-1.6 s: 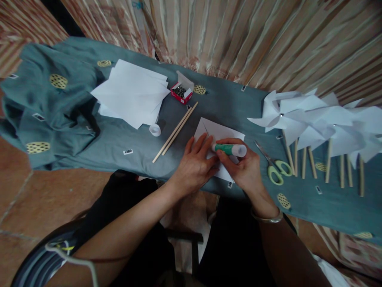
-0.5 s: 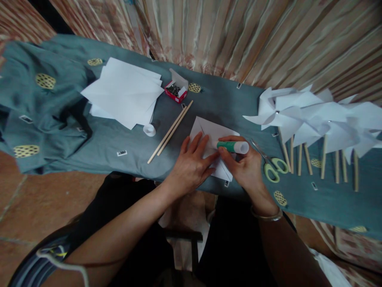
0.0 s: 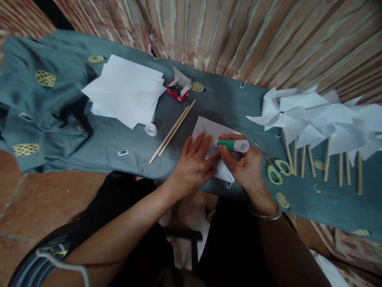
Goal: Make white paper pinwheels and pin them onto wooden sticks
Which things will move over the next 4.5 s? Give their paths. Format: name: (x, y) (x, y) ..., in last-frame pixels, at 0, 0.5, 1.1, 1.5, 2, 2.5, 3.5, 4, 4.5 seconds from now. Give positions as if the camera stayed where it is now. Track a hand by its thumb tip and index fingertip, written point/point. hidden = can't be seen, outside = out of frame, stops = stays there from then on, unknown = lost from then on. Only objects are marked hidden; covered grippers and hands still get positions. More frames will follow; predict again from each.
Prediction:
green and white glue stick: (232, 145) (229, 146) (269, 137) (255, 142) (235, 147) (226, 157) (215, 159) (158, 127) (159, 126)
white glue stick cap: (151, 129) (151, 129) (151, 129) (161, 132) (176, 137) (195, 155) (196, 164) (146, 134) (146, 134)
left hand: (214, 171)/(218, 157) (214, 170)/(217, 159) (215, 170)/(221, 154) (166, 133)/(165, 114) (182, 143)/(182, 131) (198, 160)/(201, 148) (203, 167)/(207, 154) (156, 133)/(156, 127) (190, 157)/(193, 146)
right hand: (221, 147)/(222, 140) (217, 148)/(218, 143) (266, 132)/(260, 134) (263, 137)/(251, 138) (243, 146)/(234, 142) (232, 162)/(230, 150) (217, 163)/(213, 154) (242, 166)/(238, 155) (244, 176)/(239, 165)

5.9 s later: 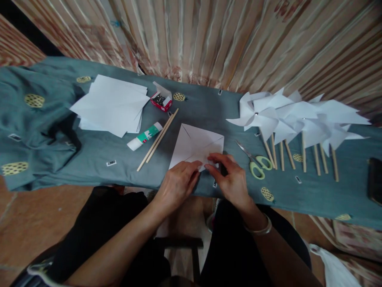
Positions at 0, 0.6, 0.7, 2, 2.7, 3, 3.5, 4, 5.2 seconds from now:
white paper square with diagonal cuts (pinwheel): (198, 149) (198, 149) (198, 149) (198, 150) (198, 149) (198, 149) (198, 150) (198, 148) (198, 163)
left hand: (198, 173)/(202, 166) (198, 171)/(203, 168) (198, 170)/(202, 168) (197, 169)/(201, 168) (198, 171)/(201, 169) (197, 171)/(201, 169) (197, 172)/(201, 170) (195, 172)/(200, 161) (200, 193)/(204, 188)
right hand: (208, 166)/(207, 157) (208, 166)/(201, 161) (207, 166)/(200, 160) (205, 164)/(196, 156) (206, 163)/(196, 155) (206, 164)/(194, 154) (205, 163)/(194, 155) (216, 139)/(212, 126) (224, 178)/(210, 173)

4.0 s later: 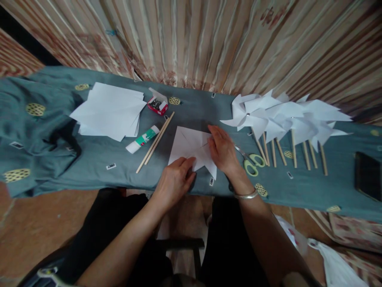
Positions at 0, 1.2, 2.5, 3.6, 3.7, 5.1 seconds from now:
white paper square with diagonal cuts (pinwheel): (195, 149) (195, 164) stops
left hand: (192, 172)/(196, 161) (197, 191)/(201, 187) (196, 193)/(206, 183) (196, 192)/(209, 185) (196, 192)/(208, 183) (199, 188)/(206, 182)
right hand: (211, 139)/(207, 127) (219, 177)/(206, 172) (206, 174)/(202, 172) (207, 172)/(201, 170) (207, 172)/(200, 170) (208, 175)/(198, 171)

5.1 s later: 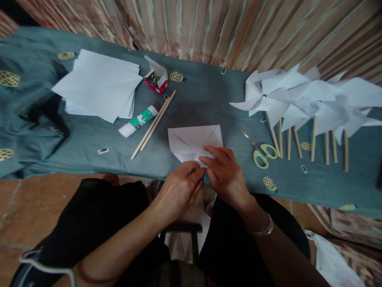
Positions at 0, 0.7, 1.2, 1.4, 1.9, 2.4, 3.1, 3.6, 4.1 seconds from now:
left hand: (200, 179)/(208, 172) (199, 180)/(204, 177) (197, 180)/(205, 175) (198, 180)/(205, 176) (196, 179)/(198, 181) (197, 180)/(202, 178) (176, 162)/(184, 157) (198, 182)/(201, 172) (195, 180)/(200, 175)
right hand: (211, 165)/(199, 160) (203, 164)/(195, 158) (209, 163)/(193, 155) (203, 163)/(193, 158) (194, 164)/(189, 162) (216, 145)/(201, 136) (218, 138)/(213, 136) (227, 158)/(217, 151) (225, 161)/(211, 157)

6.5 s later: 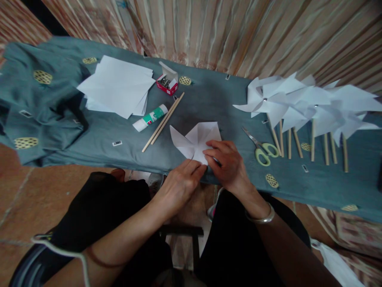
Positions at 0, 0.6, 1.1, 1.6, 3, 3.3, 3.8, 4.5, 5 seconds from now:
white paper square with diagonal cuts (pinwheel): (198, 145) (198, 146) (198, 146) (198, 145) (198, 144) (199, 144) (197, 138) (207, 145) (207, 144)
left hand: (200, 175)/(208, 173) (200, 175)/(208, 173) (200, 176)/(206, 174) (199, 176)/(206, 173) (197, 174)/(205, 172) (195, 173)/(206, 166) (183, 158)/(190, 149) (193, 168)/(200, 163) (206, 173)/(208, 167)
right hand: (208, 155)/(201, 154) (208, 156)/(198, 154) (203, 159)/(197, 152) (202, 158)/(196, 153) (219, 144)/(214, 131) (218, 134)/(220, 118) (219, 132)/(219, 114) (231, 159)/(230, 146) (236, 170)/(222, 158)

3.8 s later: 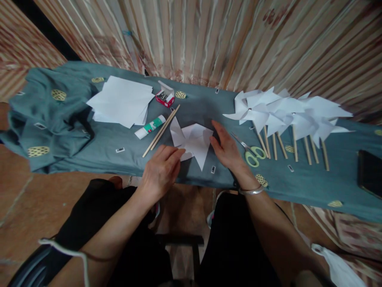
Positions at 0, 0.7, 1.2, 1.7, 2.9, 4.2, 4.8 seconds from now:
white paper square with diagonal cuts (pinwheel): (192, 143) (201, 149) (201, 149) stops
left hand: (179, 161)/(186, 153) (189, 171)/(196, 166) (201, 174)/(203, 169) (202, 173)/(204, 165) (198, 172)/(205, 166) (198, 168)/(204, 164) (199, 166)/(203, 164)
right hand: (211, 138)/(210, 122) (223, 162)/(222, 150) (227, 171)/(214, 160) (223, 168)/(214, 160) (207, 160)/(203, 154) (206, 163)/(196, 152) (205, 161)/(194, 148)

